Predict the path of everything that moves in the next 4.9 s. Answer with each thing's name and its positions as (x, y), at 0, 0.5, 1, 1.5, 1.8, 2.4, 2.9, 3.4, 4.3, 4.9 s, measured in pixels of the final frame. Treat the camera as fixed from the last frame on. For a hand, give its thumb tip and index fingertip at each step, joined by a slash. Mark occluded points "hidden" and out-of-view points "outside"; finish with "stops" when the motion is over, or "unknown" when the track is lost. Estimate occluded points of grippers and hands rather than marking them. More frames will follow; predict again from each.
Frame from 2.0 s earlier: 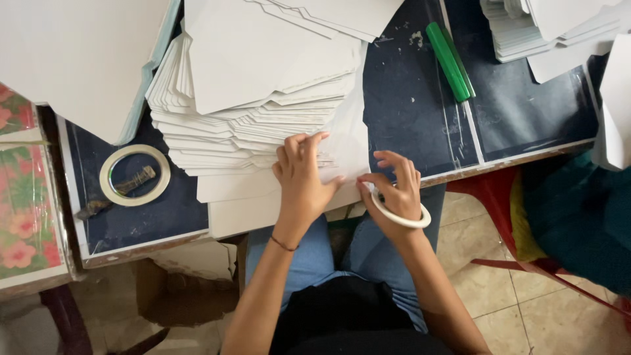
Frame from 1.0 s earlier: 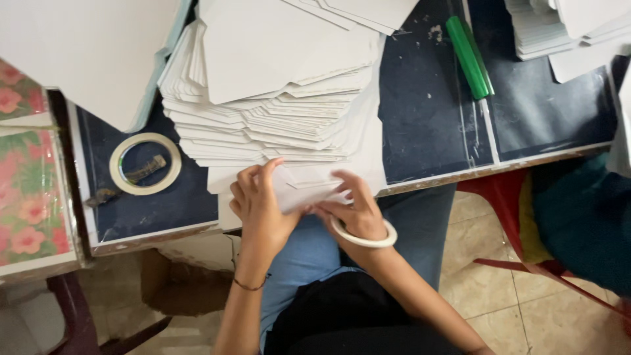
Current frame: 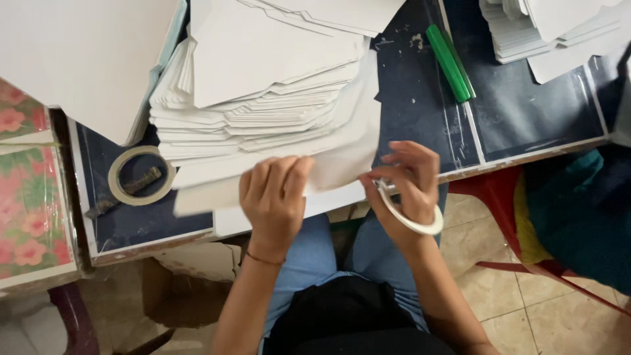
thin white tape roll: (409, 209) (402, 211) (378, 228) (355, 232) (409, 213) (414, 214) (398, 205) (390, 227) (408, 212) (413, 209)
left hand: (300, 160)/(312, 159) (349, 191)/(333, 151) (314, 194)/(298, 151) (300, 220)/(273, 174) (306, 218)/(280, 172) (293, 165)/(314, 165) (340, 187)/(328, 155) (323, 182)/(316, 152) (301, 218)/(277, 174) (299, 158)/(317, 156)
right hand: (364, 174)/(369, 173) (366, 184)/(366, 183) (338, 210)/(338, 205) (316, 207)/(318, 195) (369, 195)/(377, 195) (373, 175)/(379, 179) (361, 179)/(362, 179) (350, 202)/(350, 199) (366, 194)/(373, 193) (370, 170)/(375, 172)

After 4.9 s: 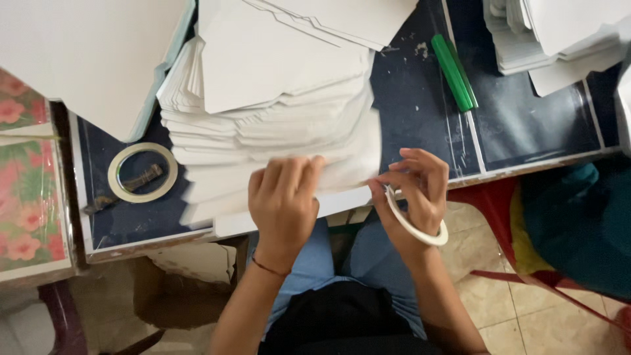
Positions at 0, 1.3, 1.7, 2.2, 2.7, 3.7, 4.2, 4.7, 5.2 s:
thin white tape roll: (416, 217) (346, 234) (395, 223) (412, 217) (398, 204) (354, 232) (395, 223) (412, 214) (396, 209)
left hand: (303, 163)/(322, 161) (289, 223)/(267, 175) (299, 223)/(271, 173) (356, 214)/(354, 187) (336, 190)/(333, 157) (295, 217)/(272, 177) (302, 223)/(278, 182) (336, 210)/(345, 187) (336, 193)/(330, 159)
right hand: (374, 177)/(380, 180) (305, 217)/(307, 217) (353, 205)/(360, 203) (368, 195)/(376, 196) (362, 183)/(364, 183) (310, 220)/(313, 217) (353, 206)/(361, 204) (371, 192)/(378, 191) (361, 186)/(362, 184)

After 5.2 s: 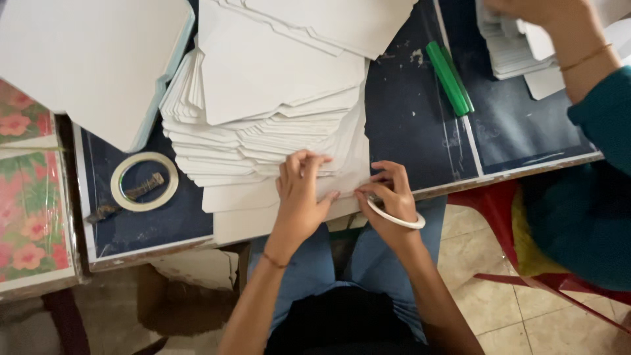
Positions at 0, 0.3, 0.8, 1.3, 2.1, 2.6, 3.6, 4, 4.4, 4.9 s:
thin white tape roll: (395, 212) (398, 215) (368, 236) (364, 242) (414, 221) (402, 215) (347, 242) (410, 223) (412, 221) (396, 211)
left hand: (336, 197)/(329, 163) (348, 197)/(329, 157) (310, 211)/(288, 163) (301, 229)/(277, 184) (312, 167)/(315, 174) (342, 198)/(328, 164) (300, 230)/(275, 192) (308, 227)/(283, 185) (336, 215)/(346, 193) (333, 196)/(326, 161)
right hand: (361, 190)/(362, 187) (361, 191)/(363, 190) (327, 221)/(328, 218) (323, 218)/(329, 214) (372, 184)/(378, 188) (363, 190)/(368, 179) (305, 223)/(308, 221) (367, 203)/(376, 203) (367, 196)/(376, 198) (363, 191)/(362, 187)

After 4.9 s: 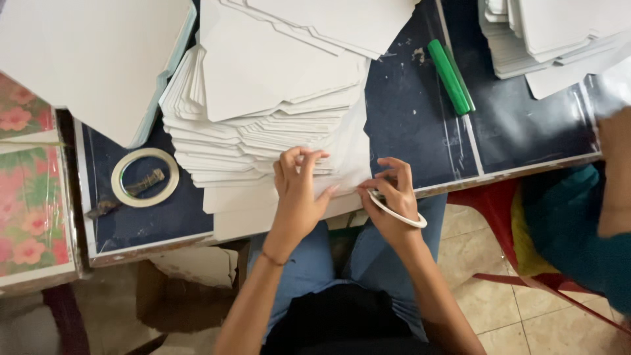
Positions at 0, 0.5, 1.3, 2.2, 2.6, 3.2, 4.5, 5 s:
thin white tape roll: (396, 208) (398, 227) (348, 239) (414, 215) (399, 207) (385, 231) (411, 219) (396, 207)
left hand: (334, 193)/(327, 158) (347, 195)/(324, 150) (300, 226)/(272, 182) (314, 177)/(319, 175) (338, 195)/(327, 157) (323, 186)/(314, 153) (339, 209)/(343, 187) (341, 204)/(338, 161)
right hand: (363, 188)/(363, 185) (362, 197)/(363, 199) (305, 218)/(309, 217) (371, 182)/(378, 186) (362, 187)/(366, 186) (346, 210)/(348, 204) (369, 194)/(377, 196) (362, 189)/(363, 186)

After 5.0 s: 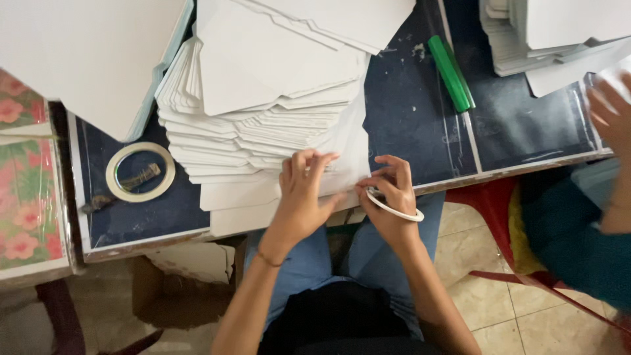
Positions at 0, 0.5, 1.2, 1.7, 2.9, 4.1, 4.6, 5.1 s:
thin white tape roll: (394, 204) (395, 224) (342, 235) (399, 218) (390, 220) (403, 217) (406, 216) (392, 206)
left hand: (339, 200)/(337, 157) (348, 192)/(332, 154) (295, 223)/(265, 170) (334, 211)/(300, 156) (344, 194)/(324, 156) (299, 222)/(276, 183) (306, 189)/(310, 184) (335, 194)/(324, 157)
right hand: (361, 186)/(362, 182) (357, 195)/(359, 197) (299, 218)/(302, 217) (362, 199)/(370, 198) (355, 192)/(358, 195) (362, 198)/(371, 198) (362, 186)/(370, 187) (357, 185)/(360, 183)

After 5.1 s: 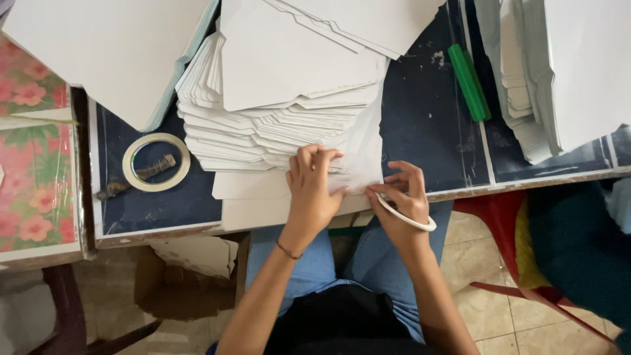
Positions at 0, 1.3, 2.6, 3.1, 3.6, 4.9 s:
thin white tape roll: (405, 211) (385, 233) (407, 215) (398, 231) (356, 235) (406, 212)
left hand: (348, 196)/(339, 158) (307, 220)/(285, 177) (352, 195)/(340, 156) (339, 183)/(325, 149) (308, 223)/(285, 177) (346, 197)/(341, 157)
right hand: (371, 188)/(374, 186) (345, 214)/(351, 212) (371, 189)/(373, 186) (359, 207)/(363, 203) (316, 217)/(316, 215) (369, 191)/(373, 189)

